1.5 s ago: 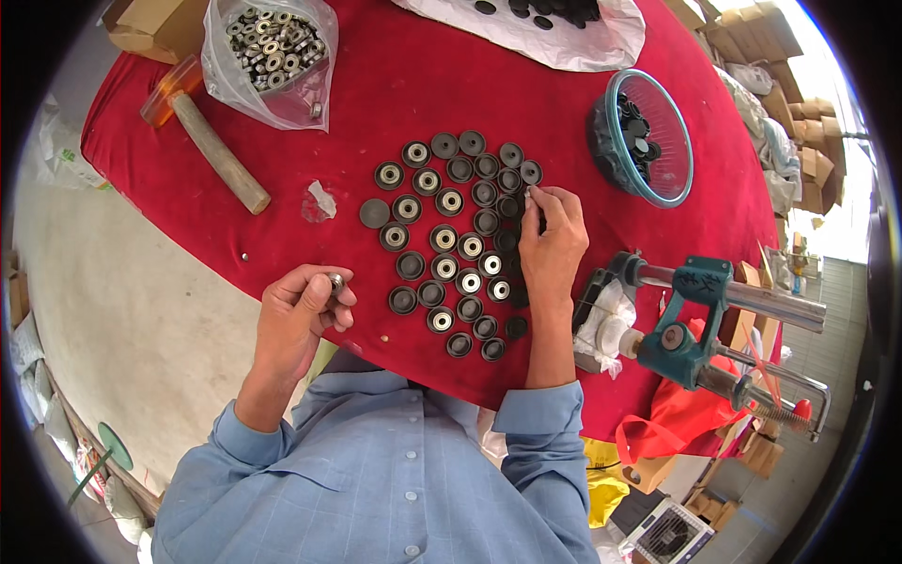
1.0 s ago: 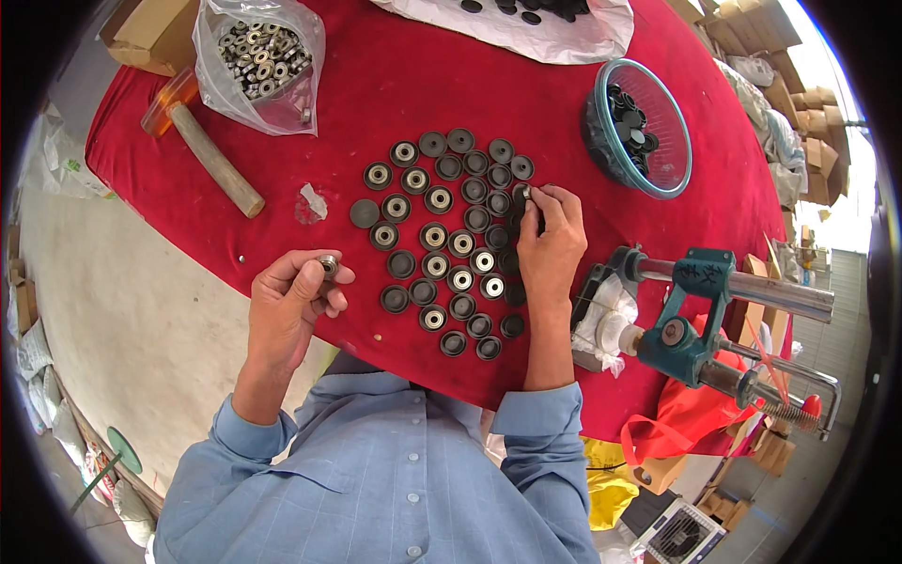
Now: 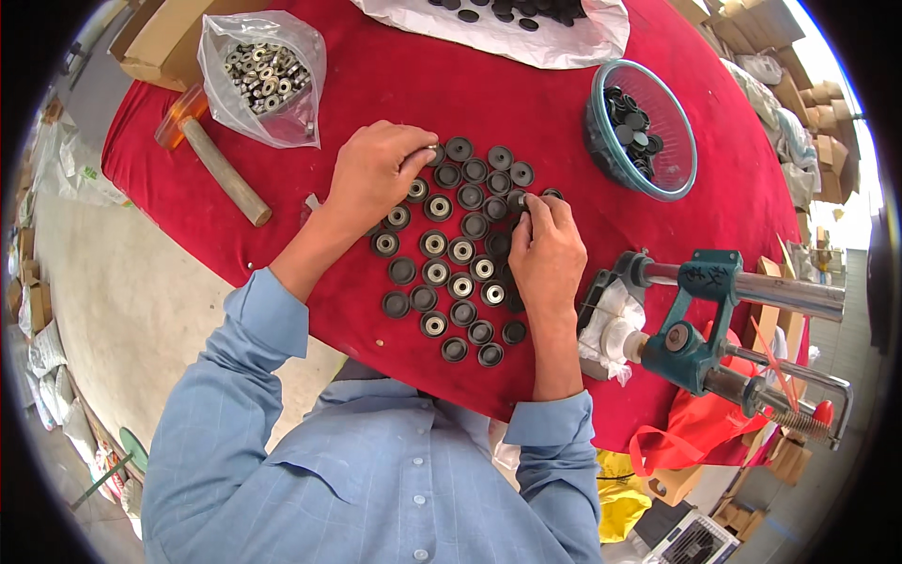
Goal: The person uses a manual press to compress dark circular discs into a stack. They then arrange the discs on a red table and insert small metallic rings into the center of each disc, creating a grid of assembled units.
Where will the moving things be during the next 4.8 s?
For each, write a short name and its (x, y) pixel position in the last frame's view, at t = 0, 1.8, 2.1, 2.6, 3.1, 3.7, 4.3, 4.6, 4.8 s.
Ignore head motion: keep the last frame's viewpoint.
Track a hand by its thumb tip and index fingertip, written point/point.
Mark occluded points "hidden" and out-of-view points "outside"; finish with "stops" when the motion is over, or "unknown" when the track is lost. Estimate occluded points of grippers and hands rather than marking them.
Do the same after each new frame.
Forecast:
small silver metal ring: hidden hidden hidden hidden hidden hidden (460, 291) (542, 193) (531, 169)
small silver metal ring: hidden hidden hidden hidden hidden hidden (441, 270) (417, 263) (391, 235)
left hand: (424, 153)/(431, 138) (419, 179)/(438, 152) (417, 170)/(431, 142) (293, 64)/(268, 56) (292, 49)/(287, 57) (290, 38)/(281, 42) (461, 268)/(454, 259) (421, 236)/(439, 235) (391, 228)/(407, 229)
right hand: (526, 218)/(531, 197) (531, 240)/(526, 199) (526, 238)/(521, 203) (557, 316)/(555, 287) (527, 349)/(525, 331) (524, 348)/(522, 333) (456, 299)/(459, 277) (540, 204)/(542, 191) (537, 175)/(537, 165)

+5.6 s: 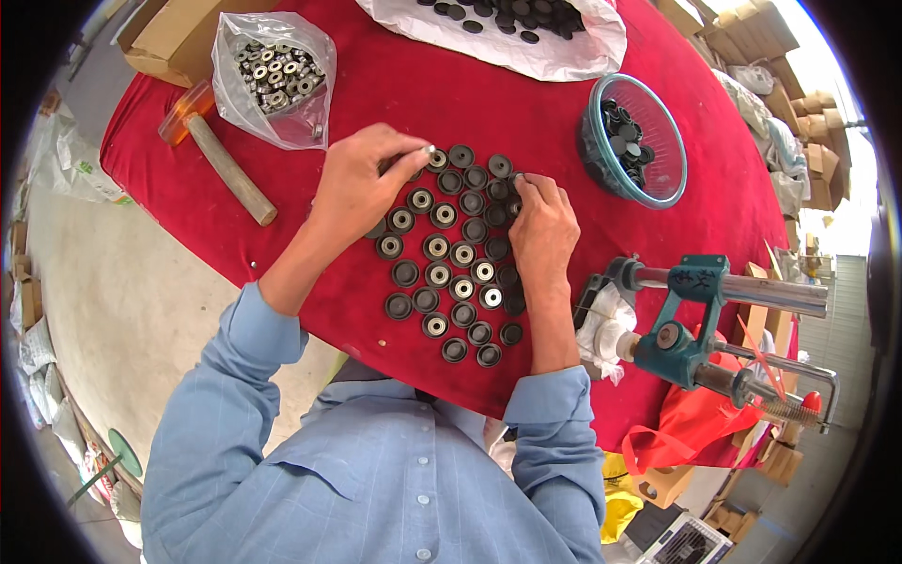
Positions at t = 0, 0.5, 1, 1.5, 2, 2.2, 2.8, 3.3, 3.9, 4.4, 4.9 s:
small silver metal ring: (428, 149) (463, 152) stops
small silver metal ring: hidden hidden hidden hidden (489, 194) (522, 161) (501, 161) stops
left hand: (418, 159)/(423, 146) (458, 159)/(464, 148) (452, 176)/(464, 159) (485, 182)/(483, 138) (432, 219)/(439, 180) (353, 232)/(361, 205) (349, 270)/(349, 254) (350, 273)/(350, 257) (371, 229)/(377, 207) (355, 209)/(360, 196) (314, 127)/(314, 118)
right hand: (524, 203)/(521, 178) (519, 201)/(517, 181) (518, 201)/(516, 180) (457, 217)/(466, 189) (483, 198)/(493, 188) (519, 170)/(523, 159) (510, 179)/(505, 162) (514, 193)/(503, 166) (556, 305)/(551, 286) (540, 335)/(536, 320) (544, 349)/(540, 335)

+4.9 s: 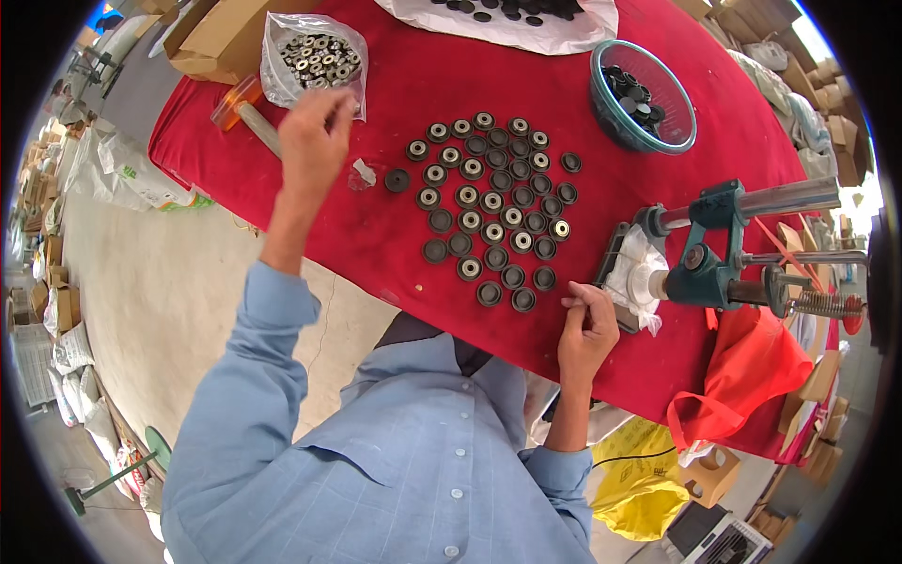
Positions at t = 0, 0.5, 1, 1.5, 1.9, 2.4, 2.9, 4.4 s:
dark circular disc: (397, 180) (397, 180) (397, 180) (397, 180) (397, 180) (394, 182) (400, 195) (384, 203)
left hand: (353, 102)/(352, 95) (335, 86)/(333, 71) (343, 90)/(339, 87) (335, 90)/(335, 80) (348, 121)/(350, 111) (388, 179)/(391, 162) (397, 200)/(396, 180) (386, 203)/(390, 191)

